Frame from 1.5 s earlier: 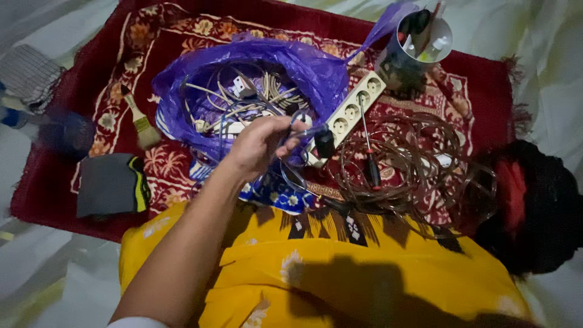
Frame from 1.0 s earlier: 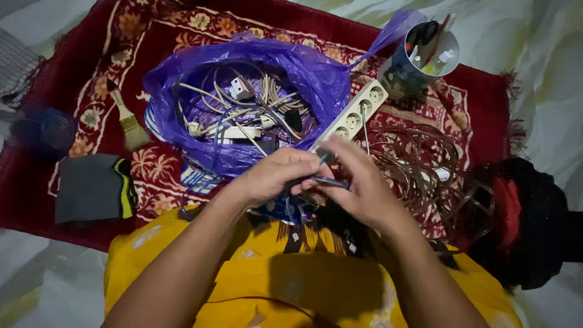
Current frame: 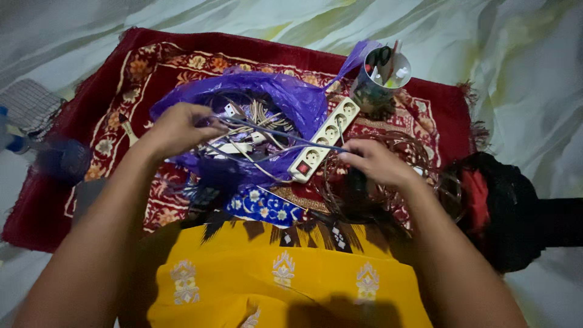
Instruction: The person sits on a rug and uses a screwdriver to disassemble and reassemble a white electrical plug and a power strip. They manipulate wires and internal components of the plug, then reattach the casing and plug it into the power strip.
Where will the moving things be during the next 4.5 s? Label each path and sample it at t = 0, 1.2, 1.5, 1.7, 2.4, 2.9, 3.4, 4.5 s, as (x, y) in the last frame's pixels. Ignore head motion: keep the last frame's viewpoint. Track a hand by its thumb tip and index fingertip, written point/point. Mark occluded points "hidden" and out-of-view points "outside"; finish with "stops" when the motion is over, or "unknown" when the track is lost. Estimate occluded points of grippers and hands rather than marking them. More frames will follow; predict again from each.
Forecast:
blue translucent cord with white plug: (278, 135) (251, 128) (273, 152) (317, 151) (326, 147) (369, 154) (427, 161) (310, 150)
left hand: (226, 134)/(222, 133) (233, 127)/(229, 131) (240, 155)/(230, 118) (303, 163)/(308, 132) (324, 144)/(331, 133) (333, 178)/(328, 156) (296, 196)/(291, 196) (289, 112)/(299, 114)
right hand: (346, 158)/(348, 166) (289, 177)/(290, 172) (309, 158)/(295, 171) (347, 159)/(320, 159) (327, 153)/(314, 142) (383, 129)/(371, 129) (456, 99)/(443, 104) (306, 166)/(309, 160)

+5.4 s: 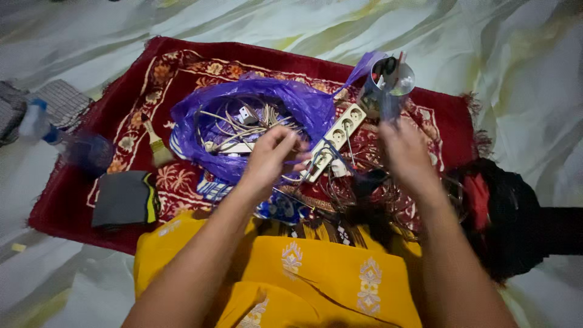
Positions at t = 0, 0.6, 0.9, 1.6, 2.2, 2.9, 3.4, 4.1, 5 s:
blue translucent cord with white plug: (384, 132) (330, 140) (370, 134) (370, 130) (337, 135) (481, 107) (357, 128) (322, 126) (262, 127)
left hand: (292, 134)/(296, 143) (322, 114)/(329, 115) (343, 160)/(343, 146) (307, 122)/(310, 131) (331, 123)/(336, 122) (299, 158)/(296, 169) (334, 119)/(334, 123) (328, 106)/(338, 120) (254, 95)/(265, 104)
right hand: (383, 127)/(382, 140) (316, 154)/(319, 145) (369, 117)/(363, 127) (353, 138)/(362, 149) (319, 149)/(325, 131) (480, 86)/(462, 108) (340, 137)/(345, 127) (324, 156)/(321, 148) (357, 164)/(353, 165)

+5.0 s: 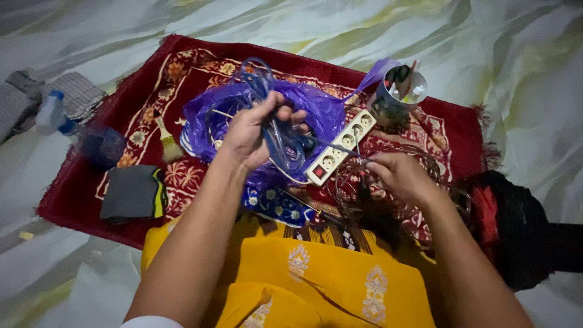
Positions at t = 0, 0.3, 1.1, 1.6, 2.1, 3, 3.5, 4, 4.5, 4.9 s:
blue translucent cord with white plug: (276, 123) (278, 129) (339, 147) (344, 146) (344, 147) (327, 147) (296, 141) (334, 173) (296, 151) (309, 174)
left hand: (271, 91)/(282, 100) (279, 102)/(290, 112) (341, 165)/(340, 125) (336, 173)/(336, 141) (340, 167)/(333, 158) (321, 168)/(320, 153) (292, 158)/(292, 151) (314, 186)/(316, 177) (297, 154)/(283, 156) (317, 187)/(312, 170)
right hand: (368, 165)/(365, 165) (375, 173)/(369, 176) (340, 153)/(344, 113) (335, 142)/(338, 138) (346, 142)/(346, 141) (335, 160)/(327, 159) (329, 182)/(323, 175) (332, 160)/(324, 155) (314, 175)/(297, 171) (317, 166)/(324, 158)

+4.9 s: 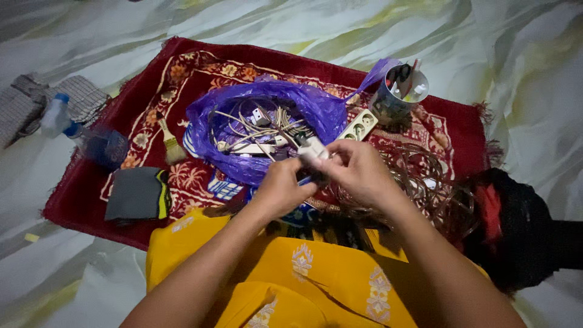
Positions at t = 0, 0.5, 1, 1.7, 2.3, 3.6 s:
blue translucent cord with white plug: (310, 173) (311, 164) (313, 161) (315, 156) (318, 157) (314, 154)
left hand: (317, 186)/(313, 169) (323, 173)/(298, 142) (306, 152)/(308, 155) (311, 148)/(311, 151) (311, 153)/(313, 143) (308, 150)/(307, 132)
right hand: (317, 165)/(324, 156) (334, 159)/(340, 164) (327, 170)/(344, 155) (326, 168)/(343, 151) (329, 168)/(340, 154) (324, 173)/(335, 162)

